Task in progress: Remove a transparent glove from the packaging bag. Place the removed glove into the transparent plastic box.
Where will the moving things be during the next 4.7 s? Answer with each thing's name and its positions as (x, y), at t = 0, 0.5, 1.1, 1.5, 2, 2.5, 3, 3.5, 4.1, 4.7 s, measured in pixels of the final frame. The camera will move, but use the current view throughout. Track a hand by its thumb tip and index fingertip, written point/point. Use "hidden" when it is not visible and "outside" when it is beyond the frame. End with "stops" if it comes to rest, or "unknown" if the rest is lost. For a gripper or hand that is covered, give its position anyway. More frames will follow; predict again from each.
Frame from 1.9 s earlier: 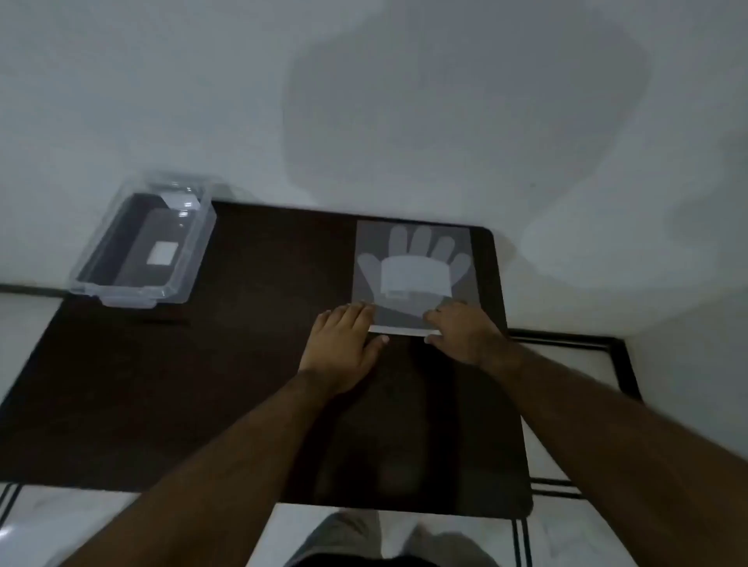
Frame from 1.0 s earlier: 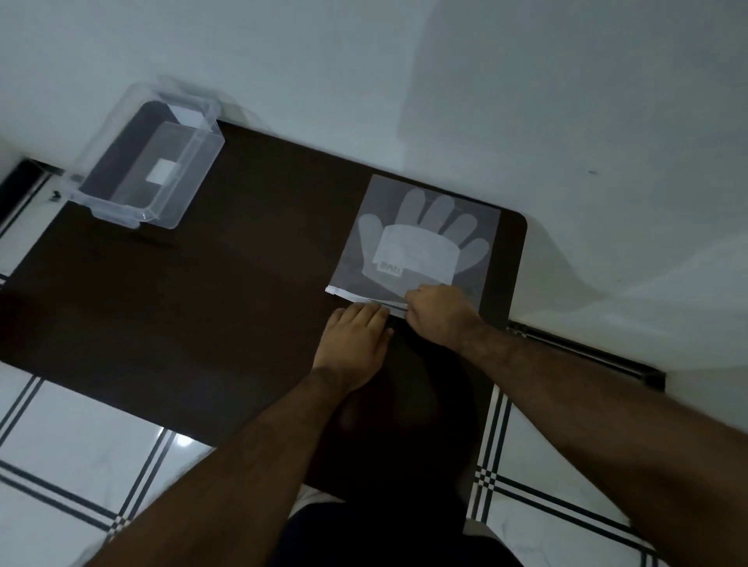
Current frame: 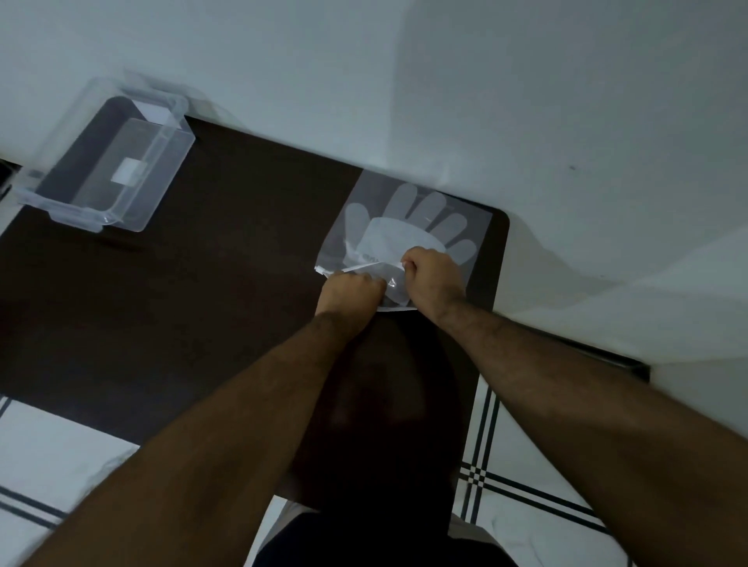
translucent zip packaging bag: (406, 243) (404, 244) (397, 245) (396, 246) (393, 250) (384, 257) stops
transparent plastic glove: (404, 244) (404, 245) (397, 247) (387, 261) (365, 345) (342, 394) (340, 387) (345, 387) (349, 386) (352, 385)
left hand: (376, 288)/(374, 285) (377, 286)/(377, 283) (379, 290)/(379, 281) (365, 317)/(368, 313) (341, 411)/(348, 395) (316, 482)/(321, 459) (294, 497)/(303, 450) (220, 472)/(227, 459) (226, 450)/(234, 437) (289, 432)/(292, 417)
right hand: (408, 259)/(406, 262) (406, 256)/(404, 262) (399, 243)/(400, 243) (384, 265)/(393, 237) (381, 277)/(388, 240) (339, 371)/(336, 339) (340, 432)/(328, 389) (256, 446)/(271, 444) (276, 434)/(278, 436) (302, 428)/(296, 438)

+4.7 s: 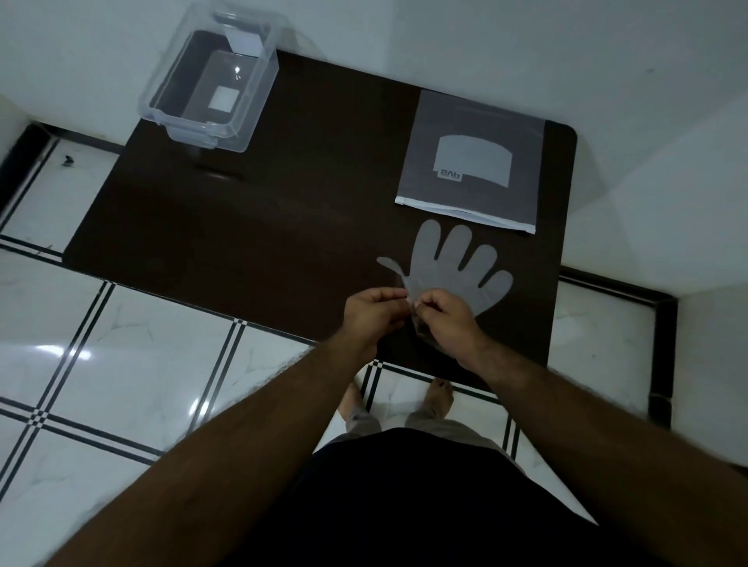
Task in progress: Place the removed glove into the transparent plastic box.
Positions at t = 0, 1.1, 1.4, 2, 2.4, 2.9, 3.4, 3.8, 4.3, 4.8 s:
transparent plastic glove: (448, 278) (454, 279) (447, 281) (493, 263) (555, 221) (642, 104) (487, 20) (345, 12) (200, 0) outside
transparent plastic glove: hidden hidden (424, 321) (435, 318) (444, 301) (426, 293) stops
left hand: (409, 306)/(407, 297) (414, 313)/(419, 302) (421, 328)/(418, 312) (446, 316)/(452, 294) (466, 279)/(460, 276) (569, 53)/outside outside outside outside outside
right hand: (418, 304)/(414, 312) (433, 295)/(426, 300) (456, 280)/(448, 284) (519, 246)/(508, 248) (570, 174)/(560, 190) outside (514, 58)/(524, 16) outside outside outside

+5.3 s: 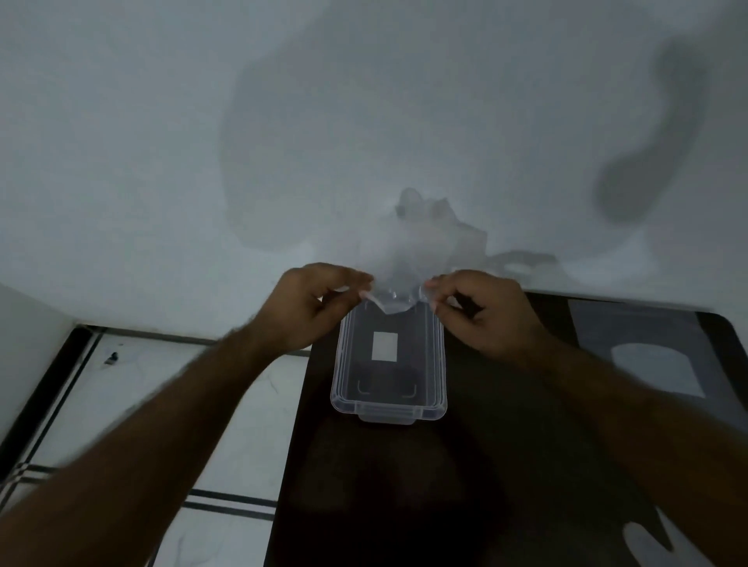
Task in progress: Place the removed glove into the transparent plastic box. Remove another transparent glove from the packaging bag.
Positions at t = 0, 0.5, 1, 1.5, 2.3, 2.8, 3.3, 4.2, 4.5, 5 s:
transparent plastic glove: (406, 255) (392, 314) (390, 337) (388, 338) (389, 337) (391, 343) (389, 351) stops
transparent plastic glove: (660, 547) (660, 547) (660, 547) (660, 547) (660, 547) (660, 547) (660, 547) (692, 558) outside outside
left hand: (356, 291)/(364, 279) (363, 350)/(372, 344) (368, 382)/(370, 369) (373, 388)/(361, 380) (366, 339)/(373, 326) (370, 389)/(377, 376) (496, 501)/(501, 483) outside outside outside
right hand: (438, 307)/(432, 295) (418, 371)/(420, 368) (421, 393)/(409, 383) (409, 383)/(396, 359) (407, 342)/(410, 327) (413, 331)/(416, 320) (541, 515)/(526, 486) outside outside outside

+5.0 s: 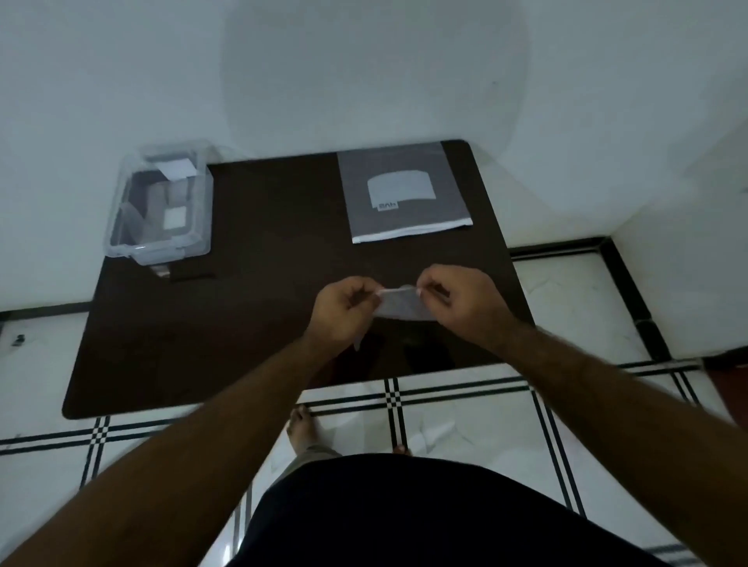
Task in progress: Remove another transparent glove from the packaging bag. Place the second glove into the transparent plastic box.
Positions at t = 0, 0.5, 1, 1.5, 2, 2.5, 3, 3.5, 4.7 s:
transparent plastic glove: (400, 305) (284, 222) (119, 167) (42, 71) (107, 111) (146, 176) (159, 198) (156, 195) (160, 205)
left hand: (376, 296)/(382, 295) (217, 170)/(226, 171) (62, 114)/(73, 114) outside (88, 159)/(102, 156) (131, 218)/(145, 220) (148, 236)/(154, 239) (146, 228)/(149, 232) (152, 232)/(147, 236)
right hand: (421, 293)/(421, 292) (294, 153)/(294, 154) (135, 116)/(131, 107) (66, 33)/(70, 33) (139, 154)/(139, 154) (172, 211)/(178, 217) (189, 233)/(187, 233) (177, 232)/(179, 225) (188, 218)/(187, 210)

